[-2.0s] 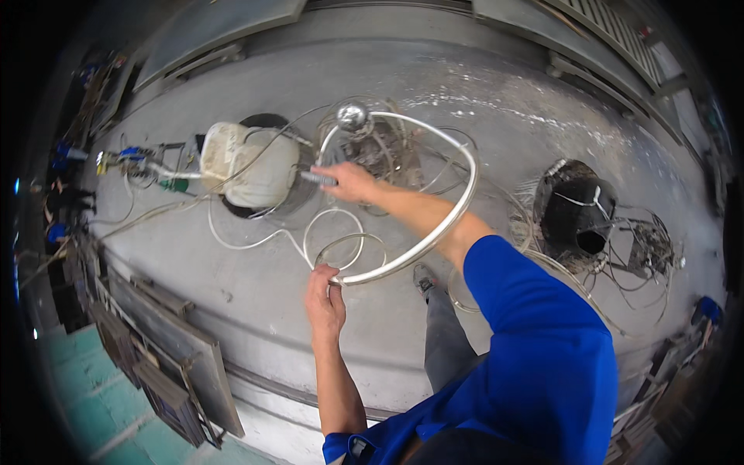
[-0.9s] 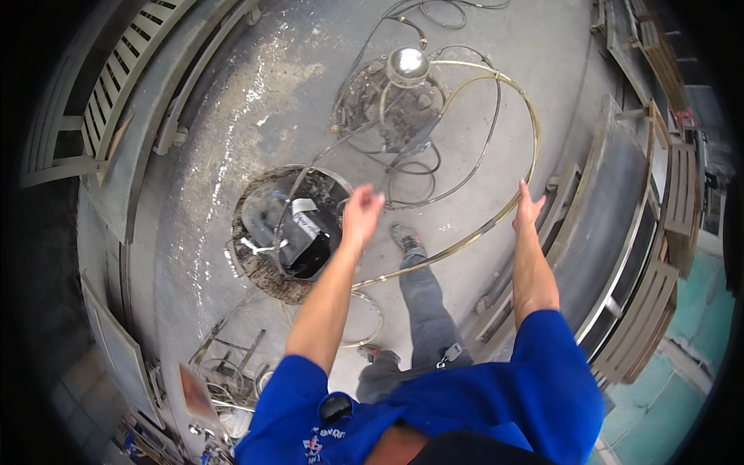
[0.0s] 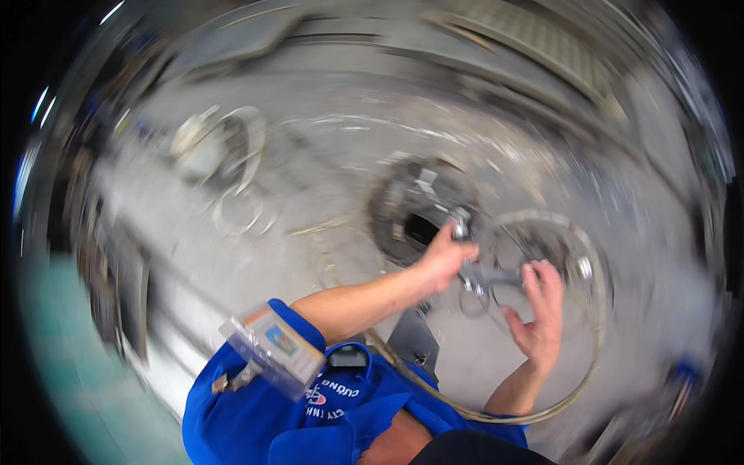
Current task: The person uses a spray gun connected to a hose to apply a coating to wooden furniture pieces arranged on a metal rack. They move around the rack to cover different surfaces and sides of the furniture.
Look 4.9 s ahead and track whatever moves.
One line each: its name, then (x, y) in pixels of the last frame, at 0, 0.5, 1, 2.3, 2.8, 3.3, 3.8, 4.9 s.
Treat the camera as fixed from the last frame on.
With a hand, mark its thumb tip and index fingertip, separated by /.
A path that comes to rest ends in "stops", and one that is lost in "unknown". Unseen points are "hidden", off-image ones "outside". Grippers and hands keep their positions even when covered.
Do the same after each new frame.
black and silver spray gun: (471, 265) (151, 335) (62, 377) hidden hidden (49, 354) hidden (74, 387)
yellowish twin hose: (500, 418) (301, 259) (210, 279) (97, 289) (97, 275) (97, 274) (105, 288) (127, 285)
left hand: (475, 250)/(463, 231) (162, 358)/(168, 349) unknown
right hand: (501, 323)/(515, 284) (166, 328)/(171, 326) (62, 386)/(60, 381) unknown

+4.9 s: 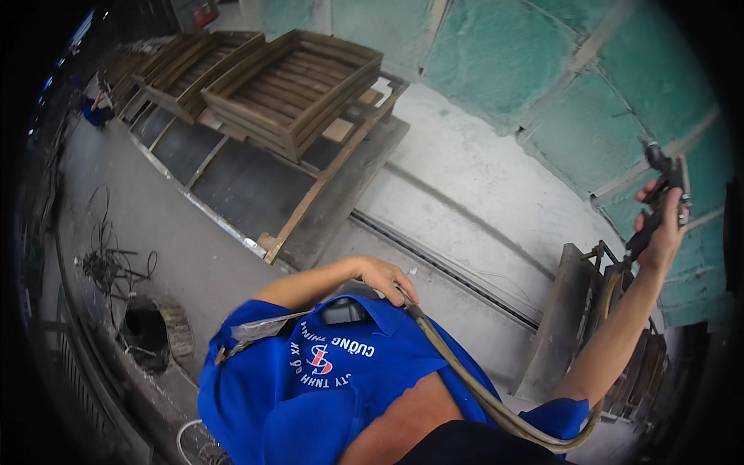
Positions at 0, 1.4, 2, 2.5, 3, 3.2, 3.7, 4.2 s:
black and silver spray gun: (663, 192) (468, 90) (467, 98) (458, 47) outside (411, 17) (363, 7) (358, 4)
yellowish twin hose: (488, 401) (531, 254) (514, 244) (517, 106) (471, 57) (493, 55) (469, 61) (481, 48)
left hand: (395, 311)/(418, 297) (407, 270)/(398, 272) (401, 253)/(394, 255) (458, 157)/(451, 159) (449, 110)/(439, 118) (451, 114)/(442, 122) (440, 123)/(433, 124) (435, 117)/(431, 120)
right hand: (673, 183)/(669, 159) (458, 89)/(455, 79) (459, 98)/(458, 88) (458, 48)/(445, 44) (372, 1)/outside (412, 20)/(399, 15) (364, 9)/(356, 7) (357, 7)/(348, 1)

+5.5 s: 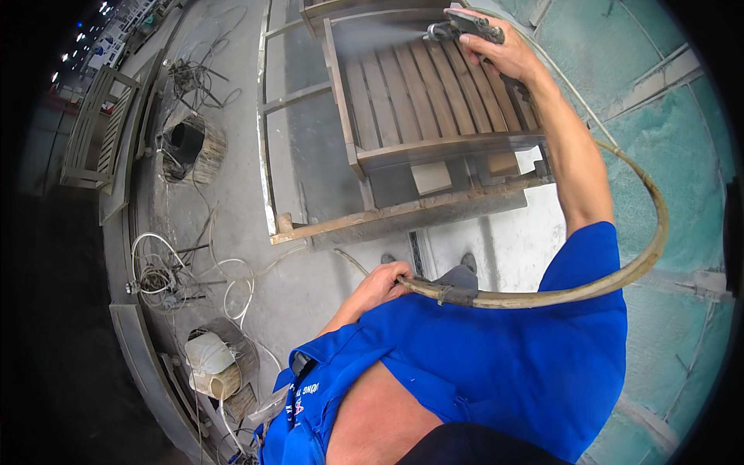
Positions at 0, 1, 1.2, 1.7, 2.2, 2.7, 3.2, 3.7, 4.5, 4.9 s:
black and silver spray gun: (474, 29) (554, 52) (564, 39) (590, 107) (425, 50) (539, 98) (481, 62) (442, 25) (325, 26) (306, 9)
yellowish twin hose: (558, 296) (640, 264) (638, 279) (445, 449) (355, 374) (205, 348) (147, 272) (165, 200) (125, 106) (121, 92)
left hand: (412, 285)/(405, 280) (495, 270)/(483, 274) (483, 271)/(471, 271) (331, 326)/(315, 323) (261, 305)/(249, 300) (209, 240)/(203, 240) (176, 186)/(172, 185) (192, 134)/(186, 132) (210, 73)/(211, 69) (213, 67)/(215, 64)
right hand: (463, 39)/(449, 12) (550, 61)/(531, 34) (557, 42)/(544, 21) (579, 96)/(581, 96) (412, 53)/(423, 32) (520, 87)/(544, 86) (468, 46)/(486, 53) (431, 20)/(454, 21) (330, 21)/(344, 30) (310, 6)/(317, 16)

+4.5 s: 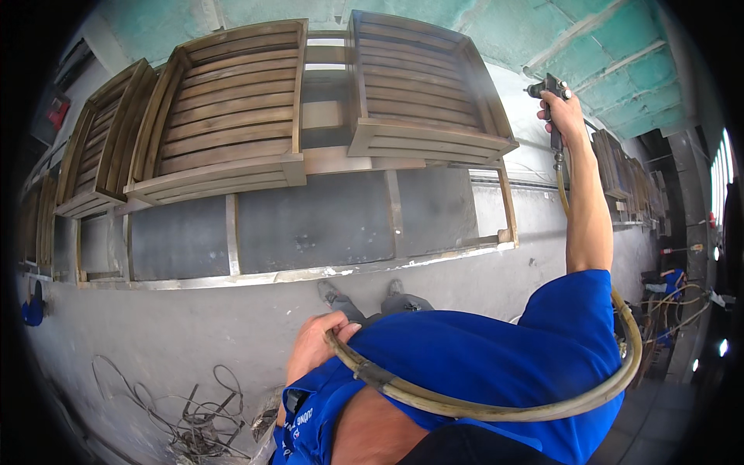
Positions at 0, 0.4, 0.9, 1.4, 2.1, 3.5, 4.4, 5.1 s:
black and silver spray gun: (551, 93) (540, 90) (526, 81) (486, 64) (503, 33) (463, 101) (511, 123) (495, 192)
yellowish twin hose: (517, 413) (504, 441) (517, 458) (566, 370) (571, 377) (602, 301) (619, 278) (547, 376)
left hand: (358, 328)/(341, 333) (355, 320)/(338, 323) (370, 322)/(351, 321) (380, 320)/(360, 320) (377, 316)/(360, 316) (447, 315)/(439, 323) (457, 308)/(445, 320) (366, 369)/(351, 375)
right hand: (538, 89)/(538, 88) (528, 87)/(528, 91) (516, 78)/(516, 84) (491, 71)/(472, 55) (507, 44)/(488, 30) (465, 110)/(435, 84) (515, 136)/(488, 103) (490, 206)/(477, 166)

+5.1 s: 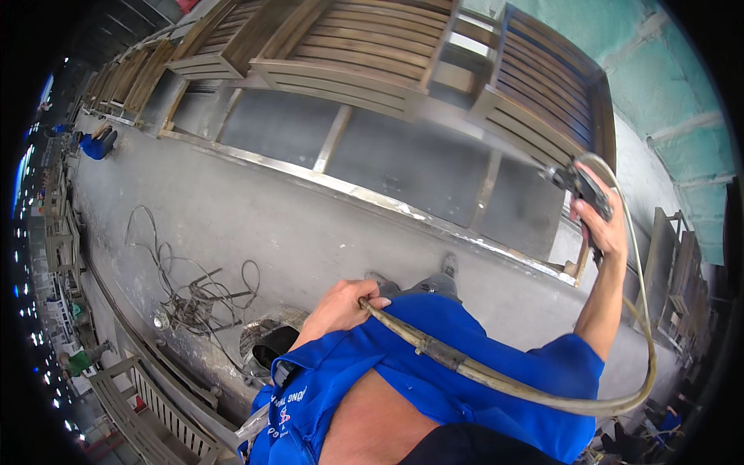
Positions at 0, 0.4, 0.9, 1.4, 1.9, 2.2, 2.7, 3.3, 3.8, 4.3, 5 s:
black and silver spray gun: (584, 189) (546, 80) (381, 4) outside outside outside outside outside outside outside outside
yellowish twin hose: (552, 402) (491, 404) (486, 212) (481, 193) (470, 247) (373, 229) (212, 228) (222, 228) (208, 236) (154, 231) (112, 260)
left hand: (389, 302)/(372, 302) (339, 272)/(326, 273) (317, 232)/(305, 238) (313, 232)/(304, 240) (299, 212)/(292, 220) (264, 192)/(258, 199) (221, 172)/(216, 175) (225, 181)/(221, 182) (228, 178)/(225, 180) (226, 167)/(222, 169) (221, 173)/(218, 172)
right hand: (575, 199)/(575, 160) (531, 87)/(539, 55) (375, 12)/outside outside outside outside outside outside outside outside outside

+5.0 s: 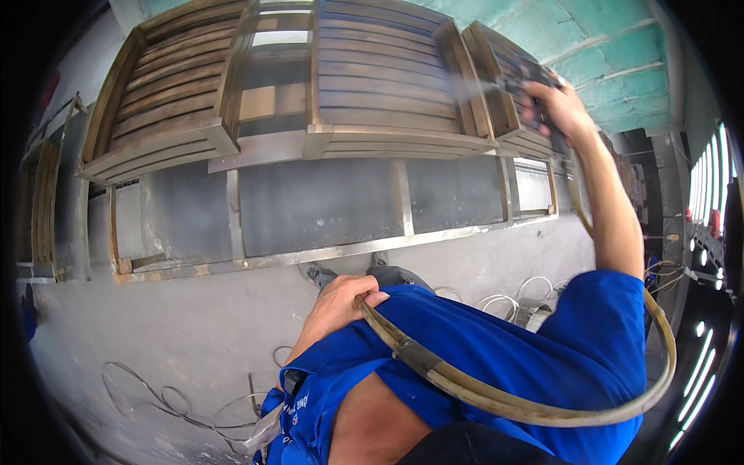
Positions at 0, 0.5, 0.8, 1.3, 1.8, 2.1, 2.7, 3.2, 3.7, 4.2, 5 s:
black and silver spray gun: (535, 91) (490, 63) (547, 60) outside outside outside (519, 78) (486, 1) (553, 89) (506, 2) (552, 55)
yellowish twin hose: (546, 416) (563, 398) (589, 405) (540, 403) (529, 460) outside (558, 360) (579, 264) (610, 335) (612, 282) (604, 372)
left hand: (387, 297)/(369, 299) (396, 293)/(375, 293) (398, 288)/(377, 286) (344, 303)/(333, 300) (323, 308)/(312, 302) (329, 311)/(318, 305) (349, 280)/(332, 278) (410, 265)/(397, 266) (419, 270)/(407, 269) (420, 267)/(408, 268) (416, 278)/(403, 277)
right hand: (525, 83)/(525, 89) (484, 64)/(471, 55) (543, 73)/(519, 41) outside outside (502, 6)/outside (524, 95)/(505, 72) (486, 7)/outside (560, 96)/(530, 76) (516, 14)/(497, 3) (559, 73)/(538, 47)

